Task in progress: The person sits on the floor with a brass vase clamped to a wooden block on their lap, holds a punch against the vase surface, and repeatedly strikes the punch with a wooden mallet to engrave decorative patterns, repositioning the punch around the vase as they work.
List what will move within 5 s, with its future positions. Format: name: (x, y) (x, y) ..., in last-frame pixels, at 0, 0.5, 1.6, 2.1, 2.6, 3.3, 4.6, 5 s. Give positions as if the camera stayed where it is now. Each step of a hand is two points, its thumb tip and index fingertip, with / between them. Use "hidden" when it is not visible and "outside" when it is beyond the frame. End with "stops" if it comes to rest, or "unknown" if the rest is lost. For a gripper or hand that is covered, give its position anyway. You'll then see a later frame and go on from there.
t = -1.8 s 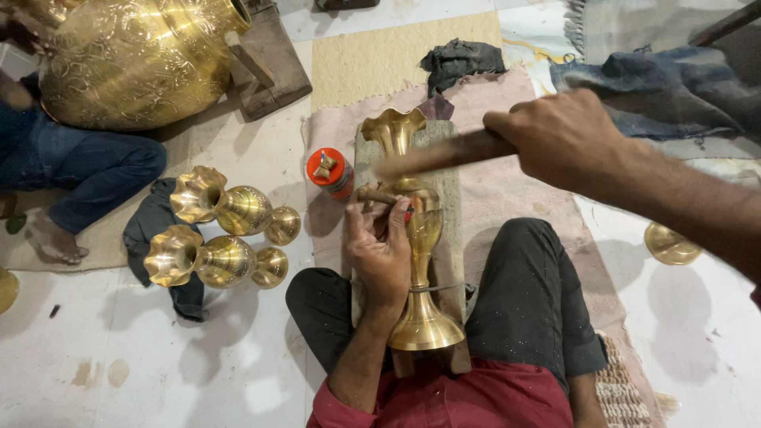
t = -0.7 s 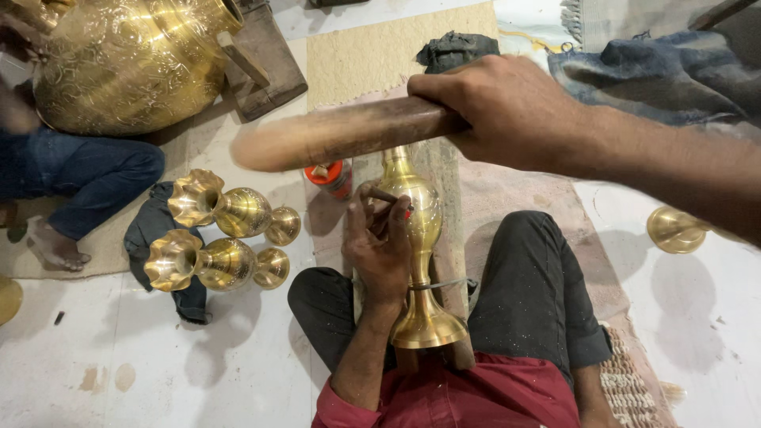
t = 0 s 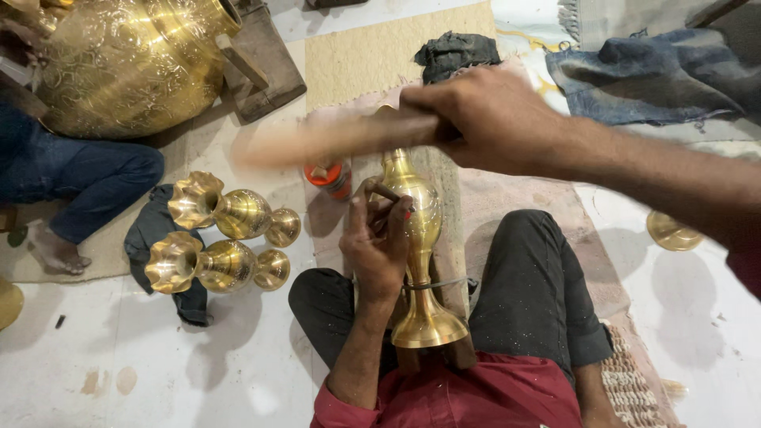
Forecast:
wooden stick mallet: (375, 133) (383, 117) (405, 148) (403, 146) (409, 141) (454, 153) (413, 76) (416, 120)
metal engraving punch: (390, 195) (394, 193) (399, 189) (404, 188) (408, 187) (397, 189) (408, 184) (409, 184)
left hand: (406, 204)/(380, 180) (407, 202)/(384, 174) (412, 203)/(391, 164) (414, 200)/(400, 160) (414, 196)/(403, 156) (412, 204)/(390, 162) (416, 199)/(402, 159) (419, 199)/(407, 156)
right hand: (436, 126)/(415, 107) (442, 121)/(432, 108) (449, 132)/(444, 122) (454, 135)/(440, 120) (462, 133)/(443, 107) (493, 180)/(499, 163) (460, 132)/(450, 109) (465, 136)/(463, 121)

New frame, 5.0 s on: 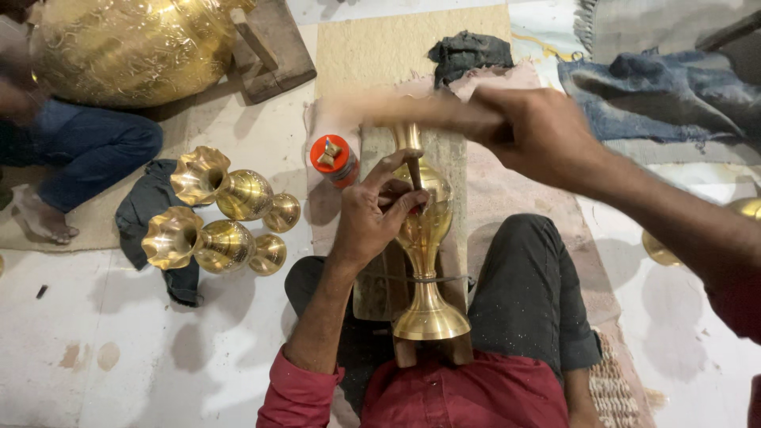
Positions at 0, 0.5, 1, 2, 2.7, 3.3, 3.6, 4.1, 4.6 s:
wooden stick mallet: (428, 115) (454, 77) (491, 58) (508, 70) (482, 119) (486, 154) (474, 61) (477, 57) (481, 57)
metal engraving punch: (416, 178) (419, 178) (426, 177) (434, 178) (427, 167) (416, 172) (419, 172) (421, 173) (426, 173)
left hand: (424, 195)/(416, 151) (423, 198)/(419, 153) (427, 196)/(425, 151) (433, 200)/(443, 153) (426, 184)/(437, 146) (423, 193)/(420, 151) (424, 193)/(420, 151) (424, 193)/(422, 149) (426, 193)/(427, 149)
right hand: (476, 136)/(475, 121) (477, 138)/(479, 119) (488, 138)/(492, 125) (502, 151)/(505, 139) (518, 160)/(527, 147) (519, 159)/(527, 149) (493, 133)/(494, 118) (484, 129)/(482, 106) (489, 137)/(488, 124)

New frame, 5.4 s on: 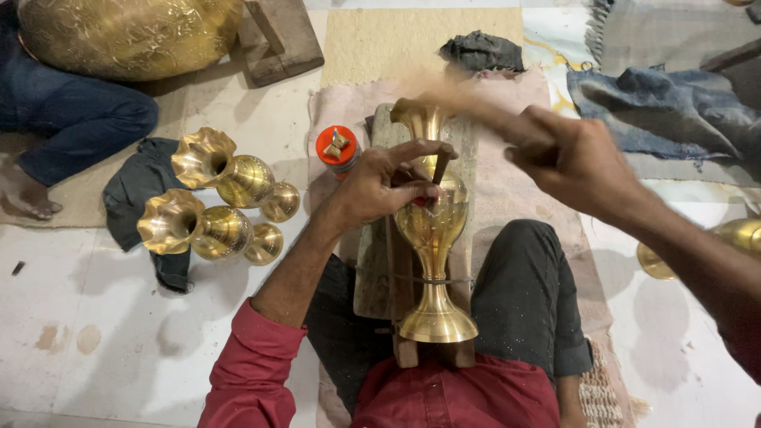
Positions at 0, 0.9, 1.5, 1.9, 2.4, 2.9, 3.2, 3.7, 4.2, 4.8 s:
wooden stick mallet: (493, 115) (570, 127) (572, 141) (516, 189) (503, 156) (411, 70) (419, 97) (408, 79) (441, 95) (449, 89)
metal engraving punch: (439, 172) (443, 176) (443, 176) (396, 137) (387, 166) (389, 172) (393, 173) (394, 170) stops
left hand: (433, 190)/(449, 148) (429, 190)/(457, 151) (437, 194)/(460, 157) (411, 162)/(412, 134) (407, 178)/(378, 151) (406, 177)/(371, 154) (408, 177)/(373, 157) (408, 178)/(373, 152) (412, 178)/(380, 151) (412, 178)/(387, 148)
right hand: (515, 158)/(514, 147) (553, 183)/(562, 172) (565, 189)/(577, 174) (530, 240)/(536, 185) (547, 171)/(524, 149) (486, 68)/(431, 34) (469, 61)/(396, 75) (481, 74)/(419, 49) (505, 73)/(440, 59) (508, 66)/(452, 48)

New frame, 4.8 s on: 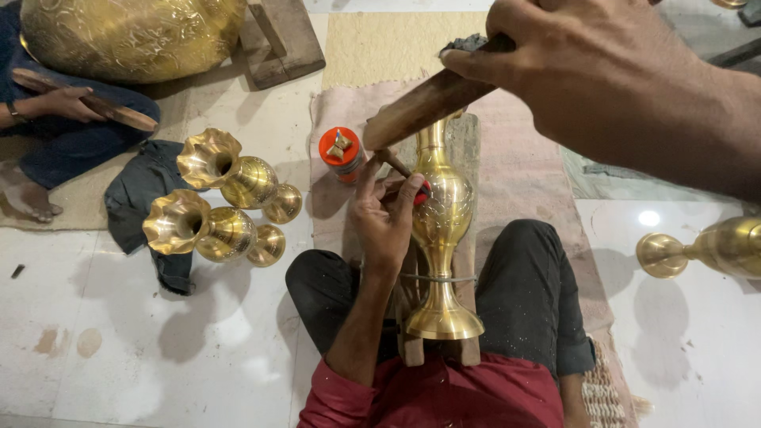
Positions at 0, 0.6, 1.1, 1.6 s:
wooden stick mallet: (452, 89) (465, 70) (477, 69) (497, 133)
right hand: (511, 66)/(455, 49) (512, 77)/(463, 45) (527, 76)/(475, 44) (558, 138)/(513, 122)

